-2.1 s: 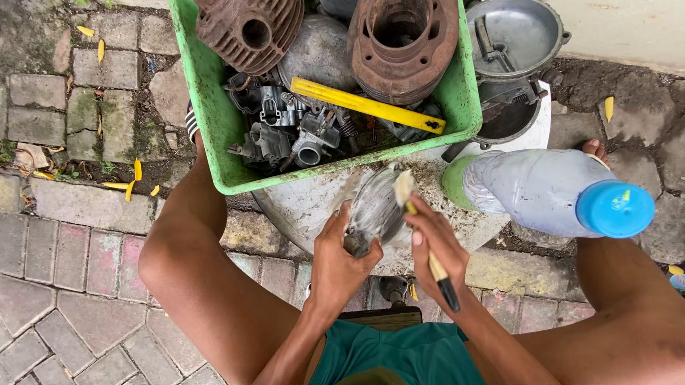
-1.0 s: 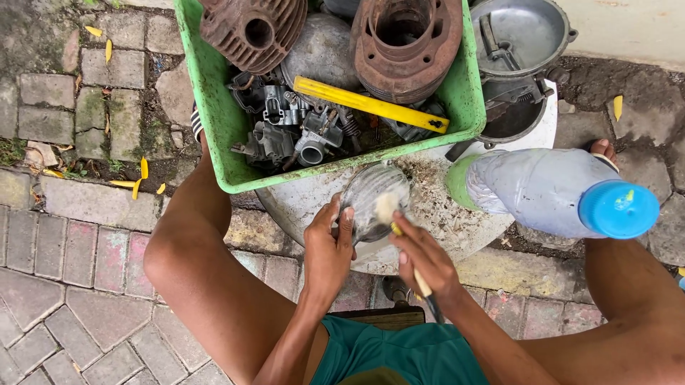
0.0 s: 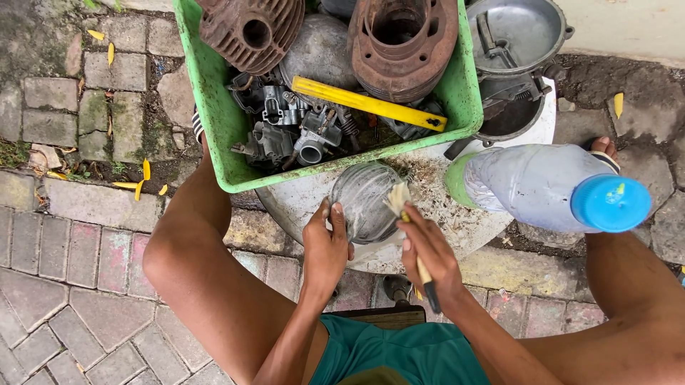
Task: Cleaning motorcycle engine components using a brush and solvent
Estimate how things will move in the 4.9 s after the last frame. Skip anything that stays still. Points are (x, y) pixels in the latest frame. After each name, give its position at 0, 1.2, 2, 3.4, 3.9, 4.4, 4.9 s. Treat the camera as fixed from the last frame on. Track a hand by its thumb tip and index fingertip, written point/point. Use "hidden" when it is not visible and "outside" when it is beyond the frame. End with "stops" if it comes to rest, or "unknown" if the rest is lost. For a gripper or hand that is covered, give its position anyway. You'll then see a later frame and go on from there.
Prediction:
wooden paintbrush with black-tipped handle: (416, 249) (427, 262) (404, 264) (375, 245) (380, 220) (374, 241) (393, 247)
left hand: (335, 210)/(332, 204) (329, 208)/(345, 222) (365, 235)/(324, 209) (342, 234)/(333, 191) (333, 231)/(331, 193) (337, 232)/(332, 194) (334, 237)/(330, 197)
right hand: (407, 244)/(400, 228) (420, 254)/(410, 240) (393, 260)/(381, 246) (364, 238)/(349, 229) (376, 217)/(362, 199) (366, 236)/(352, 224) (385, 238)/(372, 228)

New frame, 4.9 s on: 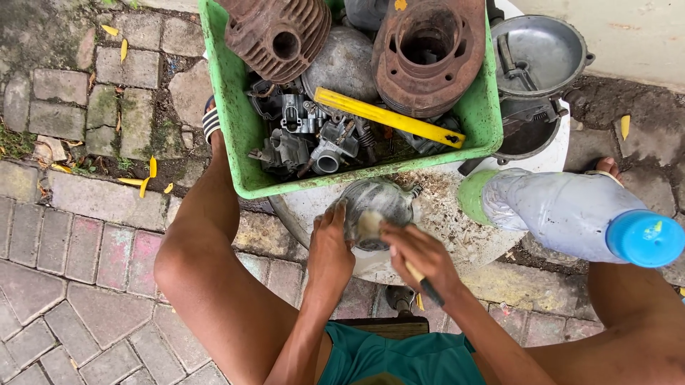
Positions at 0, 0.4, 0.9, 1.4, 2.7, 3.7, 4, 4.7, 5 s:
wooden paintbrush with black-tipped handle: (405, 260) (412, 252) (414, 270) (429, 255) (455, 241) (435, 248) (409, 252) (377, 296) (379, 291)
left hand: (345, 247)/(342, 206) (352, 249)/(344, 207) (358, 252)/(347, 209) (379, 249)/(350, 199) (377, 245)/(350, 199) (355, 236)/(349, 199) (341, 242)/(347, 201) (356, 233)/(343, 197) (337, 244)/(343, 197)
right hand: (397, 250)/(384, 239) (406, 242)/(394, 227) (404, 257)/(395, 244) (424, 239)/(416, 229) (446, 229)/(433, 217) (427, 232)/(416, 217) (398, 242)/(388, 230) (365, 286)/(359, 275) (369, 282)/(364, 273)

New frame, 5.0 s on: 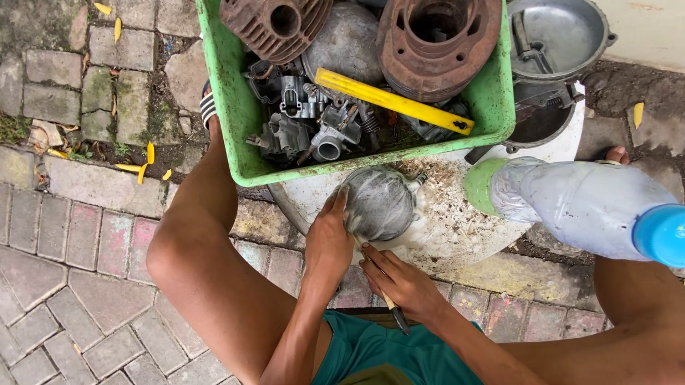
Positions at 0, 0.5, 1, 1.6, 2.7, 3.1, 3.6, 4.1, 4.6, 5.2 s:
wooden paintbrush with black-tipped handle: (379, 283) (435, 256) (429, 227) (418, 190) (455, 210) (460, 229) (468, 227) (459, 239) (467, 227) (462, 234)
round gray metal engine cover: (378, 203) (377, 204) (376, 204) (377, 203) (381, 205) (386, 210) (391, 216) stops
left hand: (336, 235)/(343, 187) (354, 224)/(344, 194) (354, 225)/(342, 196) (387, 230)/(344, 190) (391, 239)/(349, 185) (393, 248)/(357, 200) (398, 249)/(360, 208) stops
right hand: (369, 274)/(364, 265) (423, 239)/(413, 225) (415, 217)/(407, 203) (399, 178)/(389, 169) (451, 191)/(433, 185) (459, 211)/(436, 200) (465, 210)/(443, 202) (447, 216)/(427, 209) (462, 210)/(444, 197) (452, 214)/(437, 203)

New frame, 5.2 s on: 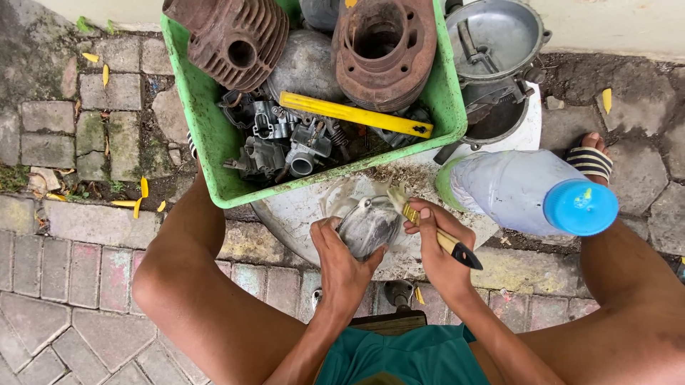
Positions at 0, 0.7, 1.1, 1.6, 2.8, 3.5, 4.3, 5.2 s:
wooden paintbrush with black-tipped handle: (436, 232) (406, 263) (387, 294) (413, 251) (382, 310) (398, 283) (388, 276) (398, 264)
left hand: (381, 250)/(342, 219) (379, 251)/(342, 211) (361, 251)/(353, 216) (369, 245)/(347, 212) (341, 223)/(350, 214) (341, 221)/(347, 211) (327, 208)/(335, 200) (325, 208)/(334, 207)
right hand: (425, 213)/(410, 204) (387, 250)/(380, 238) (369, 280)/(358, 265) (397, 235)/(389, 220) (368, 297)/(360, 285) (381, 272)/(367, 260) (375, 272)/(367, 262) (388, 258)/(378, 241)

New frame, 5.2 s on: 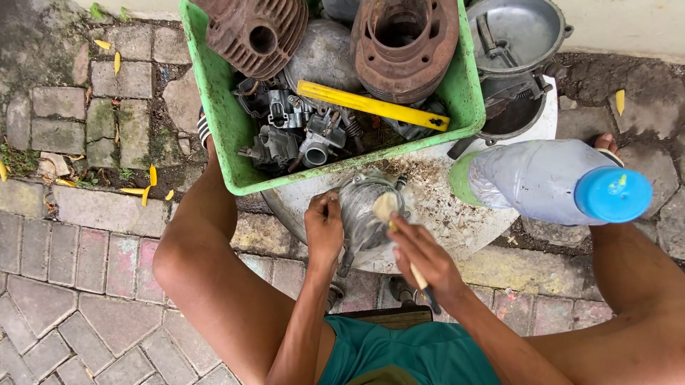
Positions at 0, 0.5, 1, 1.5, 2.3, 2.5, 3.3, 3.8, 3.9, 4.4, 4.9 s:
wooden paintbrush with black-tipped handle: (409, 257) (417, 259) (434, 263) (429, 276) (413, 319) (419, 302) (408, 329) (433, 294) (454, 273) (448, 247) (451, 242)
round gray metal engine cover: (369, 213) (370, 216) (377, 225) (383, 236) (392, 231) (388, 234) (387, 231) (388, 232) (382, 235) stops
left hand: (336, 200)/(345, 200) (333, 199)/(344, 194) (349, 215)/(361, 207) (369, 234)/(379, 218) (371, 240)/(377, 221) (368, 234)/(373, 217) (368, 227)/(371, 213) (367, 230)/(374, 216) (365, 229)/(376, 220) (358, 239)/(361, 230) (367, 243)/(370, 235)
right hand: (399, 251)/(389, 234) (408, 247)/(397, 233) (417, 250)/(401, 241) (409, 260)/(405, 250) (399, 305)/(389, 294) (401, 288)/(398, 278) (389, 314)/(386, 299) (413, 272)/(409, 267) (439, 252)/(428, 246) (442, 228)/(424, 223) (438, 221)/(424, 212)

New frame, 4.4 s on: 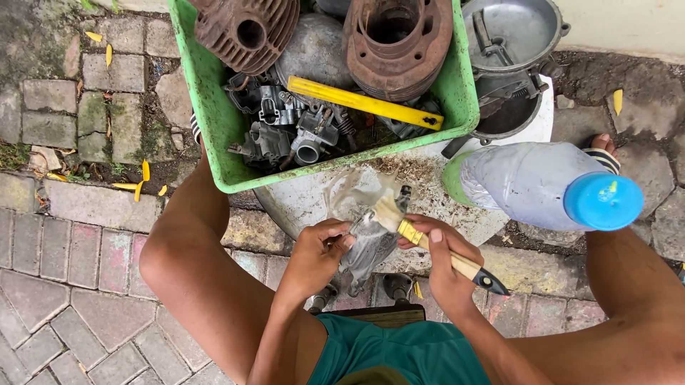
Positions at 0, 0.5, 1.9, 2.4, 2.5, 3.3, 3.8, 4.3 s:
wooden paintbrush with black-tipped handle: (441, 248) (444, 243) (439, 247) (452, 242) (457, 239) (451, 234) (448, 230) (440, 225)
round gray metal engine cover: (371, 237) (376, 237) (376, 241) (371, 228) (369, 226) (355, 221) (353, 220) (350, 219)
left hand: (350, 237)/(354, 229) (360, 242)/(363, 234) (374, 219)/(378, 239) (368, 223)/(370, 244) (364, 218)/(366, 240) (348, 220)/(339, 244) (341, 221)/(334, 248) (333, 218)/(331, 248)
right hand: (435, 228)/(418, 223) (432, 221)/(418, 212) (422, 224)/(408, 218) (455, 221)/(433, 215) (473, 225)/(441, 217) (477, 225)/(437, 213) (460, 224)/(425, 207) (439, 210)/(419, 194)

